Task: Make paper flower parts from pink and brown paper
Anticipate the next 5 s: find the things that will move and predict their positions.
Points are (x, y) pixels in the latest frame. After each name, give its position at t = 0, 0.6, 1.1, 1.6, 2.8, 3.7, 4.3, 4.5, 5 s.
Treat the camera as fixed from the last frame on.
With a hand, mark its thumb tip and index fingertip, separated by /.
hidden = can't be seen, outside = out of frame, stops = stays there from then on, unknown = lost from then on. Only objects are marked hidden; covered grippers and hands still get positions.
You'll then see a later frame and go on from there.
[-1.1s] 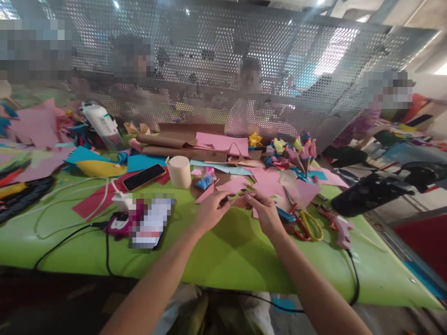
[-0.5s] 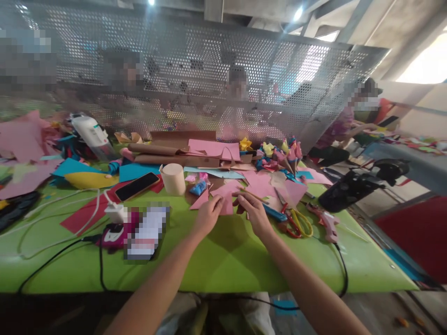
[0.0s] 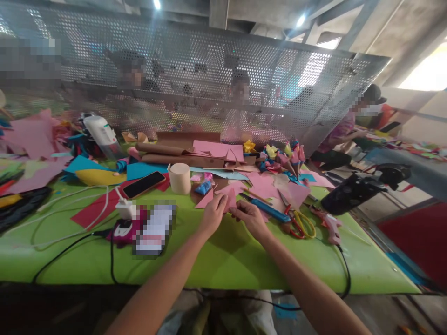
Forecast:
folded pink paper piece: (225, 196) (231, 195) stops
left hand: (227, 196)/(229, 203) (207, 196)/(203, 195) (209, 208)/(209, 205) (223, 200)/(220, 199) (232, 205)/(230, 202) (234, 208)/(231, 204) (234, 208)/(227, 202) (221, 198)/(219, 198) (233, 199)/(230, 199)
right hand: (229, 209)/(236, 216) (240, 202)/(242, 202) (243, 200)/(246, 199) (237, 204)/(241, 204) (239, 202)/(244, 204) (238, 200)/(238, 201) (239, 200)/(241, 200) (244, 197)/(246, 200) (238, 200)/(236, 199)

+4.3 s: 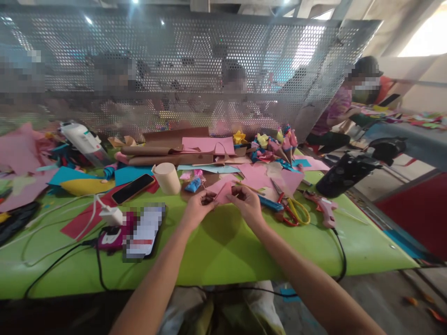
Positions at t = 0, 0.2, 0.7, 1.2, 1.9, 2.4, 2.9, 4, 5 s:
folded pink paper piece: (222, 192) (221, 190) (221, 192) (212, 194) (214, 193) (215, 191) (218, 194) (221, 198) (209, 196)
scissors with red and yellow handles: (290, 207) (290, 207) (290, 207) (285, 200) (256, 205) (231, 199) (239, 203) (234, 199) (233, 223)
left hand: (223, 204)/(216, 198) (209, 195)/(208, 195) (220, 195)/(218, 195) (212, 191)/(211, 191) (211, 194)/(212, 188) (215, 199)/(220, 198) (224, 204)/(223, 206) (221, 198)/(226, 196) (206, 190)/(209, 194)
right hand: (227, 195)/(230, 195) (231, 192)/(235, 194) (225, 195)/(224, 195) (284, 210)/(287, 198) (252, 207)/(246, 195) (218, 202)/(228, 186) (234, 203)/(233, 188) (224, 204)/(229, 187) (226, 227)/(222, 214)

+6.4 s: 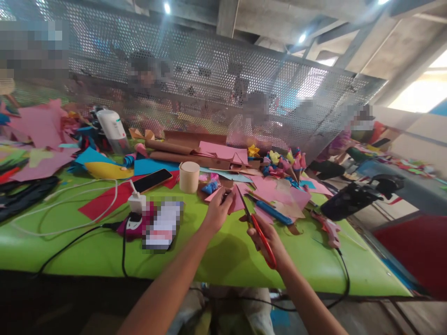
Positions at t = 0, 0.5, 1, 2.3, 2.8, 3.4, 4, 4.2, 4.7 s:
scissors with red and yellow handles: (254, 225) (255, 224) (256, 222) (265, 206) (258, 224) stops
right hand: (244, 228)/(240, 222) (246, 227)/(242, 221) (247, 224)/(243, 219) (251, 209)/(254, 198) (253, 229)/(242, 222) (251, 227)/(242, 223) (249, 227)/(243, 225) (247, 227)/(243, 226) (244, 226)/(243, 226)

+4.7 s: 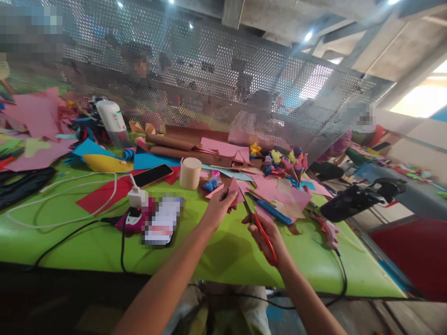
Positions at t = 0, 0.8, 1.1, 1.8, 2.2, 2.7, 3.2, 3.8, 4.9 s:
folded pink paper piece: (235, 192) (237, 195) (240, 195) (242, 196) (244, 200) (238, 198) stops
scissors with red and yellow handles: (256, 223) (277, 227) (262, 224) (271, 230) (271, 230) (260, 226) (259, 226) hidden (256, 222)
left hand: (239, 192)/(235, 200) (242, 194)/(240, 198) (246, 196)/(242, 199) (250, 203)/(241, 209) (252, 207)/(246, 211) (243, 197)/(242, 199) (242, 196)/(240, 198) (239, 195)/(237, 197) (238, 194)/(236, 198)
right hand: (245, 225)/(243, 224) (271, 228)/(262, 219) (265, 228)/(259, 218) (264, 199)/(261, 210) (253, 203)/(251, 203) (258, 225)/(252, 217) (270, 239)/(256, 221) unknown

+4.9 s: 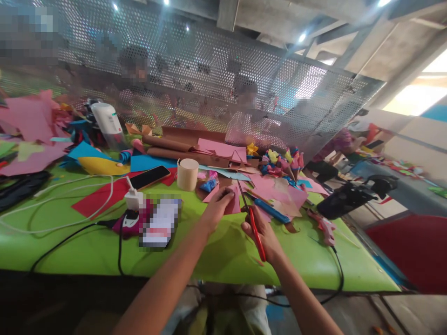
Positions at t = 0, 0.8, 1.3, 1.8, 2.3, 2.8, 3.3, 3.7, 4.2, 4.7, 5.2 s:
folded pink paper piece: (232, 198) (232, 200) (234, 199) (231, 196) (235, 195) (236, 193) (240, 193) (245, 191) stops
scissors with red and yellow handles: (253, 221) (249, 220) (253, 218) (293, 208) (291, 206) stops
left hand: (235, 194)/(233, 198) (236, 195)/(233, 200) (235, 195)/(233, 200) (233, 191)/(230, 195) (234, 199)/(235, 188) (213, 196)/(209, 194) (218, 197)/(218, 194) (235, 198)/(241, 185) (238, 189)/(237, 185) (241, 193)/(240, 186) (244, 192)/(242, 187)
right hand: (240, 222)/(240, 215) (237, 220)/(245, 223) (240, 217)/(245, 221) (290, 208)/(288, 198) (262, 194)/(258, 192) (252, 192)/(251, 194) (252, 194)/(250, 196) (256, 193)/(253, 192) (262, 187)/(260, 189) (256, 188)/(253, 190) (256, 188)/(254, 190)

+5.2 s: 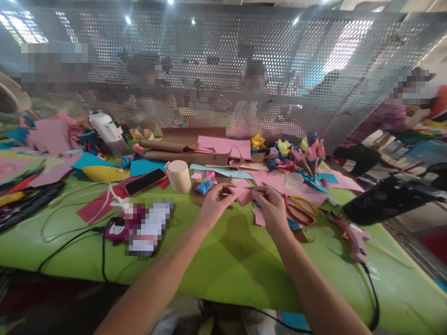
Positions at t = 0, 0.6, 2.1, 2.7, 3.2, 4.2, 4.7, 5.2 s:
left hand: (236, 195)/(236, 189) (235, 193)/(235, 188) (233, 189)/(233, 183) (233, 194)/(229, 202) (243, 200)/(240, 202) (239, 197)/(244, 197) (245, 198)/(242, 200) (243, 198)/(245, 200)
right hand: (252, 191)/(251, 192) (250, 192)/(249, 193) (248, 193)/(248, 188) (242, 197)/(243, 195) (249, 192)/(250, 194) (251, 193)/(253, 194) (251, 191)/(254, 193) (248, 194)/(252, 195)

